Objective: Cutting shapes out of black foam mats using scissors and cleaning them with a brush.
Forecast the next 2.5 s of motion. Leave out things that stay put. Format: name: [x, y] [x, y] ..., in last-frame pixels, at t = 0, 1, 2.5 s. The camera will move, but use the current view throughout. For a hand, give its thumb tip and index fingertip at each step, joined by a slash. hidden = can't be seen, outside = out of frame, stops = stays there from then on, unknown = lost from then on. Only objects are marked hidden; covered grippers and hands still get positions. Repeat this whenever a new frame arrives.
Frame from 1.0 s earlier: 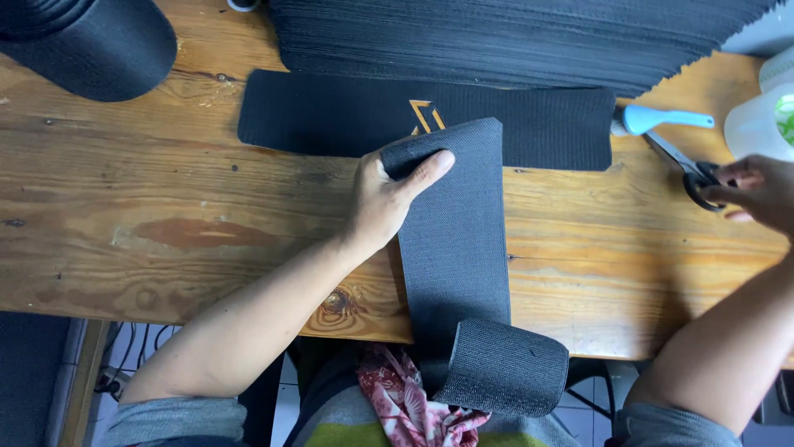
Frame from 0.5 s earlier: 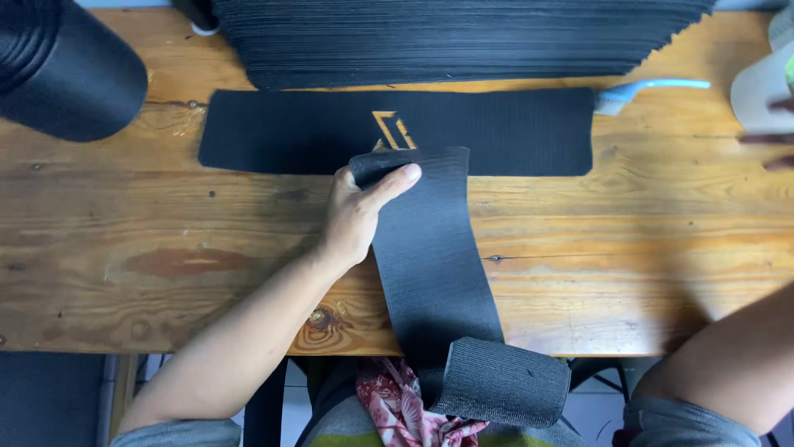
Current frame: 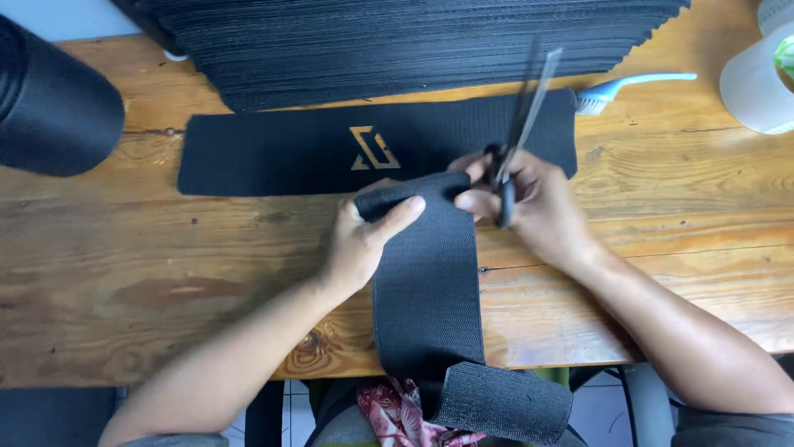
black foam mat strip: [428, 292] [398, 292] [398, 291]
black-handled scissors: [509, 159] [488, 180] [463, 207]
left hand: [420, 201]/[414, 210] [400, 198]/[390, 200] [383, 191]/[384, 182]
right hand: [458, 198]/[476, 180] [470, 225]/[486, 215] [462, 257]/[491, 231]

